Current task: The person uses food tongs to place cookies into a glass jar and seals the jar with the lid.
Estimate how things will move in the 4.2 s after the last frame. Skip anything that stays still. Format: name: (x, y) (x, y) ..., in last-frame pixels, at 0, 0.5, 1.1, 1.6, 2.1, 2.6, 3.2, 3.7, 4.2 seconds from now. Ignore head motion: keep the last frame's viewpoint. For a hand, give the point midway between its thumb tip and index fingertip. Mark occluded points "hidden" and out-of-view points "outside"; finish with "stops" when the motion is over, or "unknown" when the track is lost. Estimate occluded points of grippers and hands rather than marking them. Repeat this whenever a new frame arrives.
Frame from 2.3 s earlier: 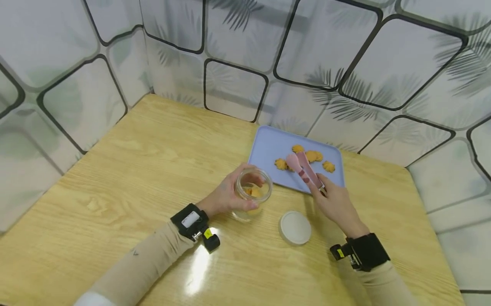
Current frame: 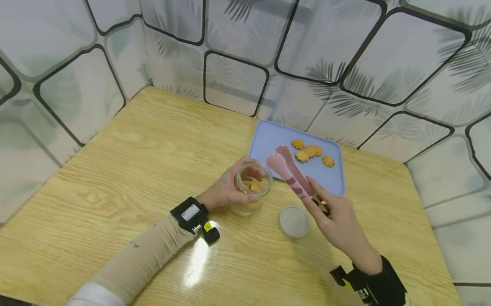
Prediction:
pink food tongs: (301, 184) (300, 170) (296, 172) (303, 176) (293, 192) (289, 197) (314, 174) stops
flower-shaped cookie: (280, 158) (280, 158) (283, 158) (279, 153) (258, 166) (253, 173) hidden hidden hidden
right hand: (304, 189) (303, 172) (300, 174) (307, 181) (299, 197) (295, 203) (316, 180) (319, 172) (316, 173)

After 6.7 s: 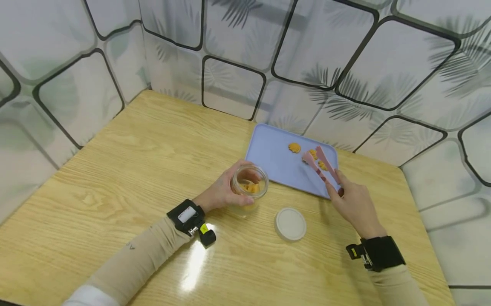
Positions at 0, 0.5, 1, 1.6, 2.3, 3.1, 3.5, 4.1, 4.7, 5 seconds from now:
pink food tongs: (326, 173) (323, 174) (316, 175) (298, 188) (283, 199) (343, 176) (342, 179) (336, 178) (321, 187) (307, 192)
flower-shaped cookie: (309, 158) (309, 158) (304, 158) (273, 159) (252, 174) hidden hidden hidden hidden hidden
flower-shaped cookie: (324, 165) (324, 165) (324, 165) (324, 165) (324, 165) (324, 165) (324, 165) (324, 164) (298, 162) (276, 164)
right hand: (330, 176) (326, 175) (320, 177) (306, 194) (291, 204) (343, 180) (344, 181) (340, 182) (326, 193) (313, 197)

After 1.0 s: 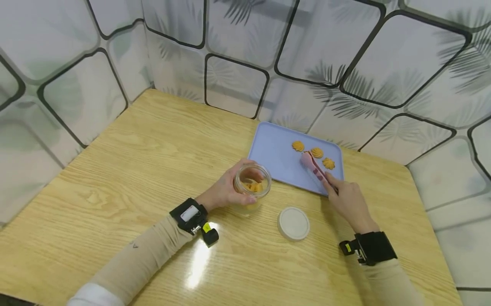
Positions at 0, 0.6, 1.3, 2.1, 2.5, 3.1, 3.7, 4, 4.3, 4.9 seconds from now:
pink food tongs: (320, 174) (301, 188) (286, 198) (348, 176) (346, 178) (340, 177) (324, 187) (310, 192) (294, 197) (287, 200)
flower-shaped cookie: (308, 157) (276, 158) (254, 174) hidden hidden hidden hidden hidden hidden hidden
flower-shaped cookie: (328, 163) (328, 163) (328, 163) (328, 163) (328, 163) (328, 163) (301, 161) (279, 163) (258, 171) (250, 177)
right hand: (324, 176) (309, 194) (294, 204) (347, 179) (348, 180) (345, 182) (330, 193) (316, 197) (301, 203) (294, 205)

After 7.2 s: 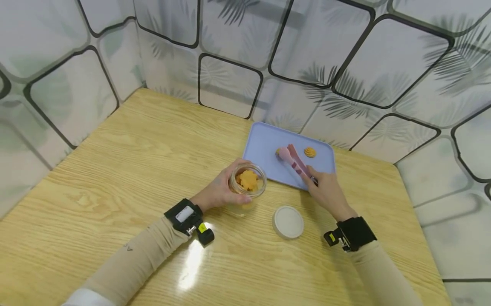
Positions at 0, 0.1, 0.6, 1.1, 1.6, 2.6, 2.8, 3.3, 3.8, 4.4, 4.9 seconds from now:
pink food tongs: (300, 167) (298, 171) (301, 185) (288, 196) (300, 187) (326, 165) (324, 166) (322, 166) (311, 174) (289, 200) (289, 203)
flower-shaped cookie: (281, 153) (278, 154) (268, 160) (252, 175) (251, 178) hidden hidden hidden hidden hidden hidden
flower-shaped cookie: (310, 152) (310, 152) (310, 152) (310, 152) (310, 152) (310, 152) (311, 152) (300, 151) (289, 149) (256, 173) (249, 177)
right hand: (305, 170) (303, 173) (306, 191) (295, 201) (308, 191) (327, 165) (326, 165) (325, 169) (318, 181) (297, 204) (300, 207)

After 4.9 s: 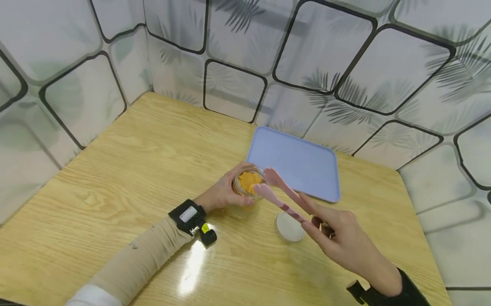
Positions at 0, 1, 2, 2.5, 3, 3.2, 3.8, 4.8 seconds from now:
pink food tongs: (292, 205) (365, 211) (367, 215) stops
white round jar lid: (291, 225) (291, 225) (293, 224) (288, 204) (271, 183) (261, 180) (251, 180) (251, 182)
right hand: (303, 209) (362, 209) (296, 213) (282, 199) (266, 176) (255, 174) (244, 178) (253, 180)

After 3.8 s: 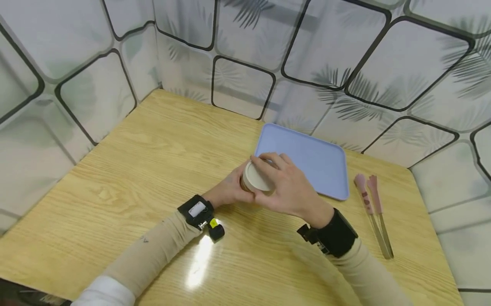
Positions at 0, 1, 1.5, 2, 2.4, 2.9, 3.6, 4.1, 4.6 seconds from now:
white round jar lid: (259, 177) (259, 179) (259, 178) (259, 179) (257, 177) (260, 179) (259, 179) (269, 177) (280, 183)
left hand: (263, 177) (265, 182) (265, 182) (264, 184) (262, 183) (265, 184) (263, 183) (268, 182) (281, 190)
right hand: (252, 175) (261, 177) (257, 182) (261, 182) (252, 183) (260, 183) (252, 185) (256, 175) (261, 182)

